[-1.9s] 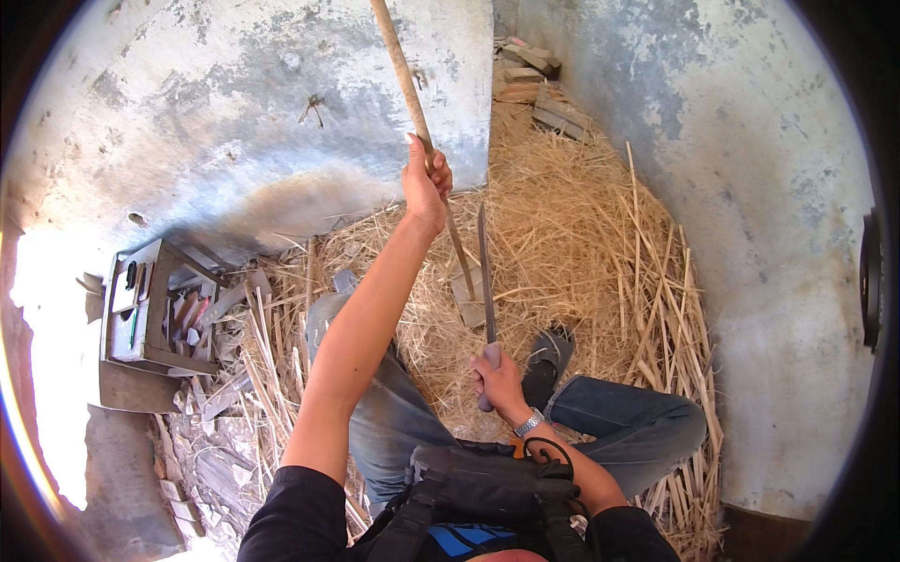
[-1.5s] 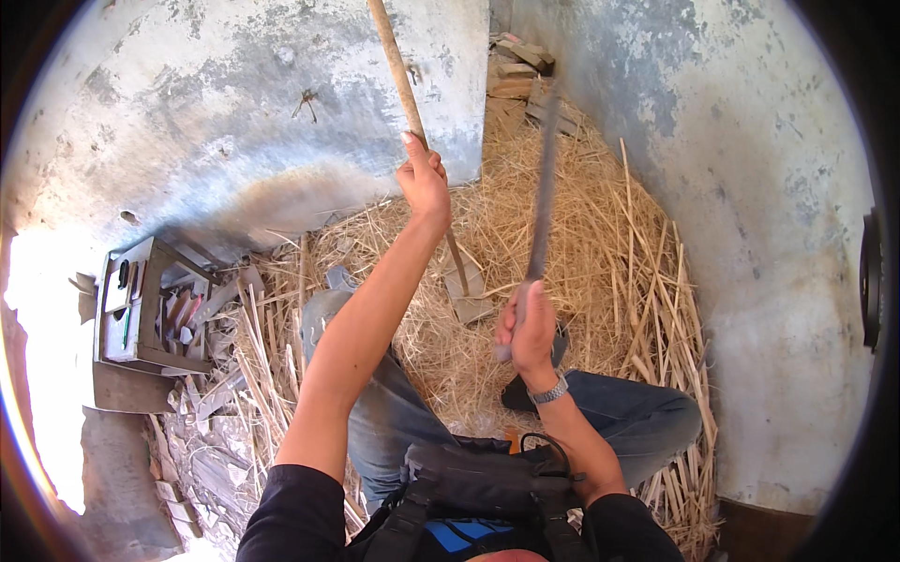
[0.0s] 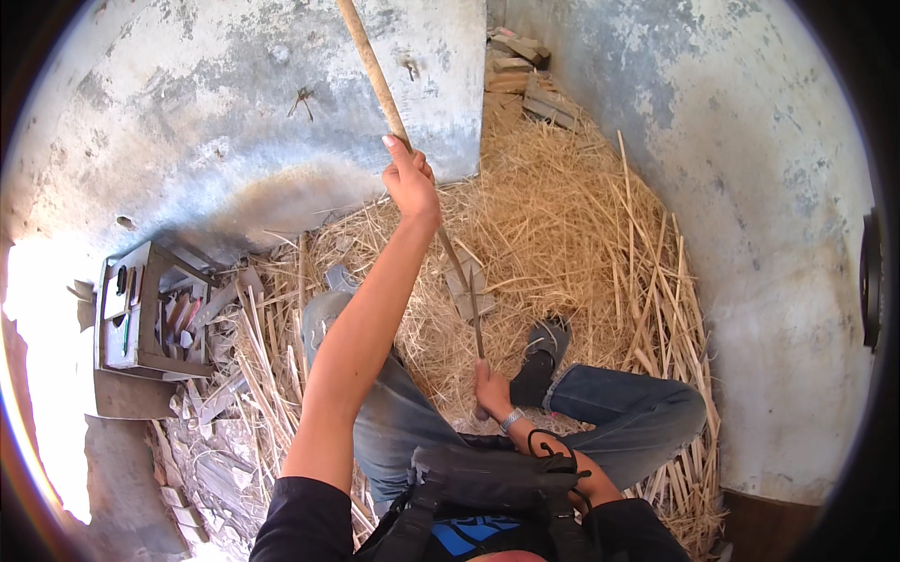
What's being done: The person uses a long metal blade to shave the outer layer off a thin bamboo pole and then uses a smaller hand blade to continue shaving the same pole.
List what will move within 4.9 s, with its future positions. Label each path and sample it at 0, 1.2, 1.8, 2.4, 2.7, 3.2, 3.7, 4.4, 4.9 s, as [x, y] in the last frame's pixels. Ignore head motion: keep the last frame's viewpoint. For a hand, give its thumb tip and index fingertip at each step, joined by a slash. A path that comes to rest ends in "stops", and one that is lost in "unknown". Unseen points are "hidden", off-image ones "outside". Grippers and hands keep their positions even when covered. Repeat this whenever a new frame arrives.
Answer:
thin bamboo pole: [404, 143] [413, 169] [419, 155] [422, 153] [418, 160] [418, 161] [424, 164] [426, 158] [403, 158]
long metal blade: [478, 334] [520, 268] [480, 332] [491, 345] [511, 283] [489, 307] [524, 249] [477, 349] [559, 260]
left hand: [385, 134]/[416, 167] [397, 136]/[414, 183] [404, 139]/[419, 186] [412, 139]/[422, 187] [405, 141]/[417, 187] [401, 139]/[418, 183] [410, 140]/[419, 187] [411, 137]/[425, 183] [390, 141]/[411, 183]
right hand: [481, 363]/[481, 382] [497, 339]/[492, 358] [482, 358]/[483, 374] [491, 360]/[484, 391] [495, 346]/[490, 368] [483, 360]/[487, 379] [501, 338]/[491, 353] [479, 374]/[475, 396] [570, 309]/[577, 319]

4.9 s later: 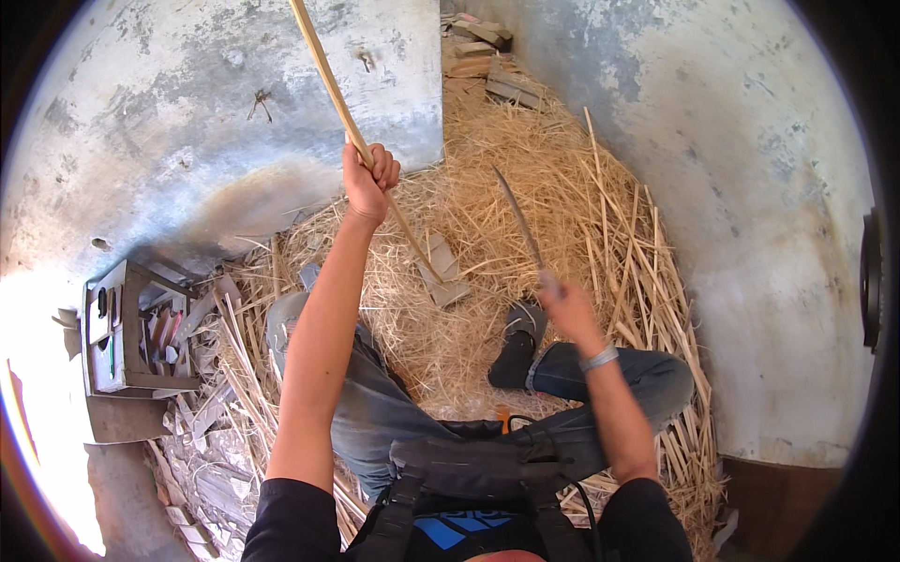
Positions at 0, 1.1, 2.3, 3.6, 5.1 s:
thin bamboo pole: [363, 149] [384, 136] [374, 141] [395, 118] [440, 241]
long metal blade: [529, 239] [601, 257] [638, 338] hidden hidden
left hand: [348, 133]/[373, 173] [362, 119]/[387, 157] [358, 129]/[385, 164] [399, 158]/[408, 161] [411, 279]/[425, 319]
right hand: [545, 288]/[554, 297] [578, 413]/[596, 410] [597, 390]/[615, 375] [553, 348]/[564, 351] [585, 136]/[600, 141]

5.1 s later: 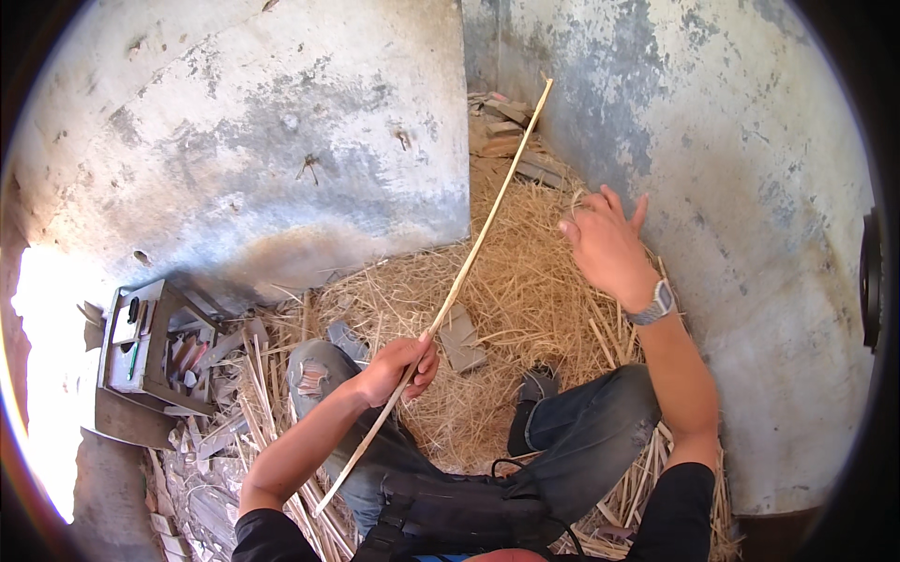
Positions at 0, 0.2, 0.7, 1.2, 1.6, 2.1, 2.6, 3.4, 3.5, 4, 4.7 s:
thin bamboo pole: [449, 302] [441, 301] [462, 305] [473, 314] [445, 299] [443, 309] [441, 311] [453, 336] [450, 333] [451, 434] [459, 430]
small knife with pink handle: hidden hidden [558, 212] [522, 225] [495, 244] [475, 276] [449, 307] [539, 187] [546, 177] [545, 362] [536, 369]
left hand: [422, 333]/[432, 368] [425, 310]/[445, 348] [443, 340]/[452, 368] [459, 348]/[466, 325] [438, 315]/[450, 299] [431, 332]/[446, 303] [428, 342]/[442, 314] [441, 366]/[447, 327] [429, 384]/[432, 340] [408, 484]/[417, 445] [441, 458]/[449, 428]
right hand: [569, 211]/[585, 214] [556, 201]/[579, 216] [551, 217]/[545, 216] [514, 227]/[507, 231] [495, 247]/[504, 270] [467, 279]/[490, 300] [456, 299]/[475, 319] [513, 202]/[519, 222] [514, 192]/[520, 207] [503, 387]/[508, 377] [510, 390]/[511, 382]

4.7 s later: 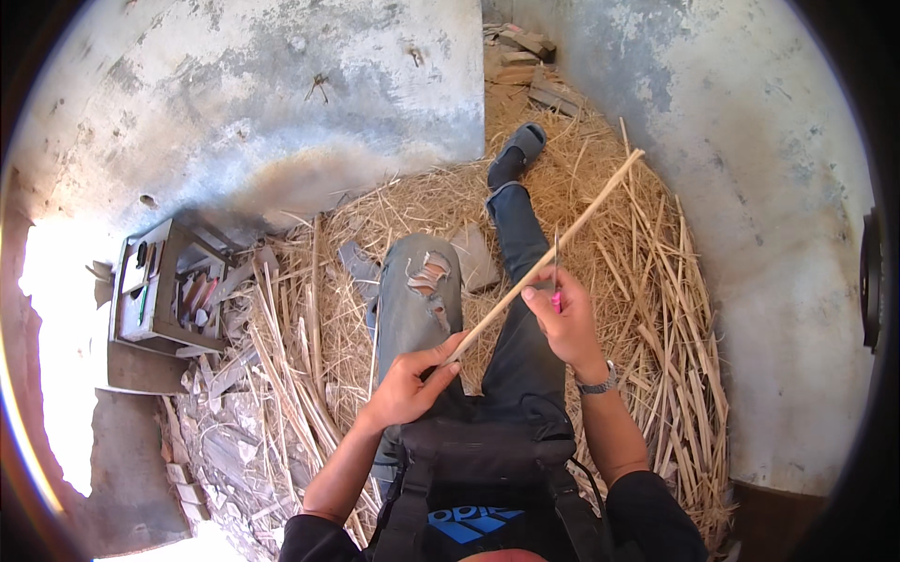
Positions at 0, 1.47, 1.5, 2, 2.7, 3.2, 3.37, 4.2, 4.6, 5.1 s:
thin bamboo pole: [474, 337] [469, 286] [470, 285] [471, 280] [469, 285] [473, 288] [474, 288] [469, 272] [480, 277] [471, 283]
small knife with pink handle: [557, 274] [534, 210] [526, 216] [507, 235] [516, 237] [474, 289] [475, 297] [529, 309] [549, 229] [489, 264]
left hand: [455, 368]/[464, 335] [446, 311]/[451, 319] [447, 309]/[452, 318] [446, 303]/[456, 315] [444, 304]/[456, 316] [447, 304]/[459, 316] [448, 304]/[461, 317] [451, 284]/[466, 296] [456, 296]/[473, 307] [454, 294]/[469, 305]
right hand: [529, 294]/[530, 287] [532, 219]/[534, 233] [527, 223]/[529, 237] [520, 235]/[522, 249] [522, 241]/[523, 253] [480, 292]/[486, 311] [482, 296]/[489, 321] [518, 276]/[529, 291] [561, 231]/[560, 242] [494, 266]/[495, 281]

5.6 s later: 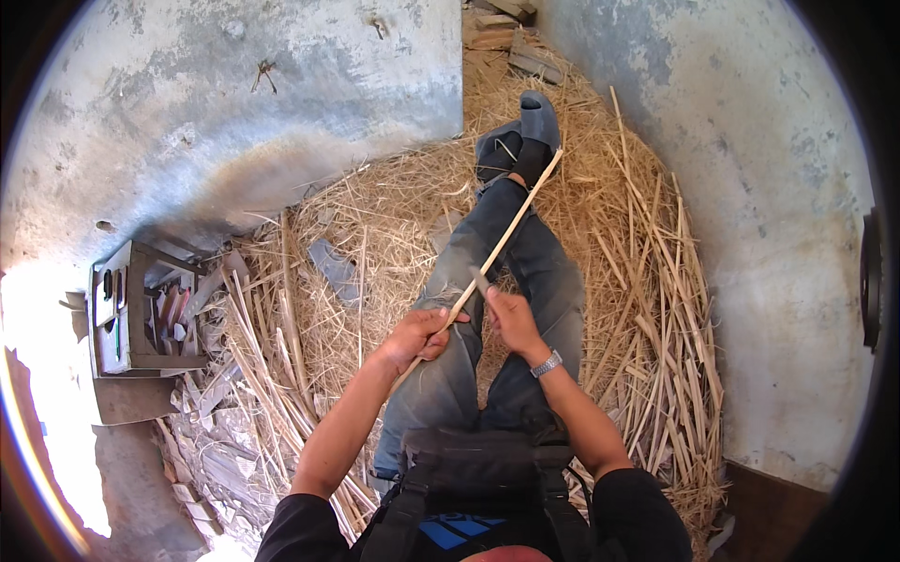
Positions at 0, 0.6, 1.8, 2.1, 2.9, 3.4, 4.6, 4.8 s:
small knife with pink handle: [487, 288] [477, 266] [478, 274] [454, 320] [487, 244] [478, 287] [526, 272] [536, 269]
left hand: [445, 310]/[464, 321] [448, 319]/[454, 308] [452, 325]/[450, 303] [448, 316]/[447, 299] [450, 325]/[454, 308] stops
right hand: [490, 292]/[490, 317] [483, 269]/[481, 280] [467, 286]/[471, 283] [463, 326]/[462, 326] [497, 244]/[497, 255] [483, 287]/[482, 301] [459, 360]/[461, 358] [501, 285]/[509, 291]

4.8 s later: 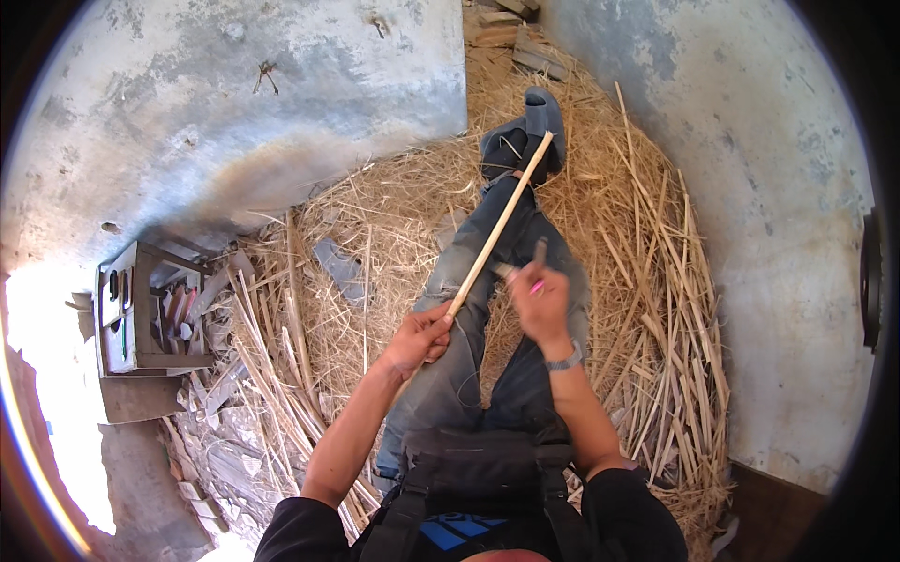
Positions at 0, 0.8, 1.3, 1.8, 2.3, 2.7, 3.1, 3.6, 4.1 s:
small knife with pink handle: [539, 267] [482, 256] [476, 288] [494, 278] [497, 263] [500, 251] [472, 285] [485, 281] [463, 348]
right hand: [504, 283]/[511, 290] [490, 261]/[496, 276] [483, 293]/[485, 308] [487, 288]/[492, 304] [463, 365]/[463, 355] [508, 254]/[511, 266] [478, 289]/[477, 298] [483, 289]/[490, 313] [456, 345]/[470, 343]

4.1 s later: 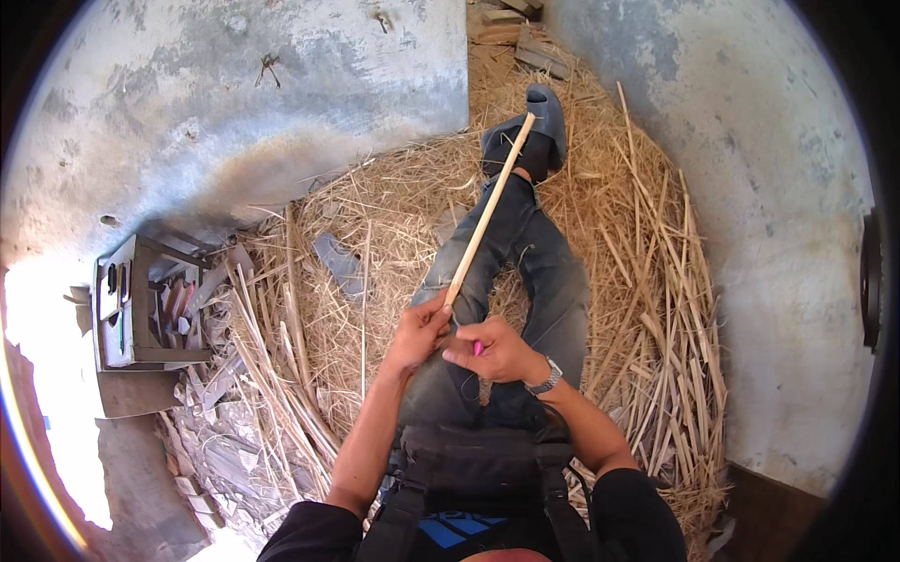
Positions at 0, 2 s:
small knife with pink handle: [463, 344] [493, 291]
left hand: [447, 311]/[450, 293] [428, 311]/[452, 310]
right hand: [455, 340]/[470, 339] [485, 281]/[480, 290]

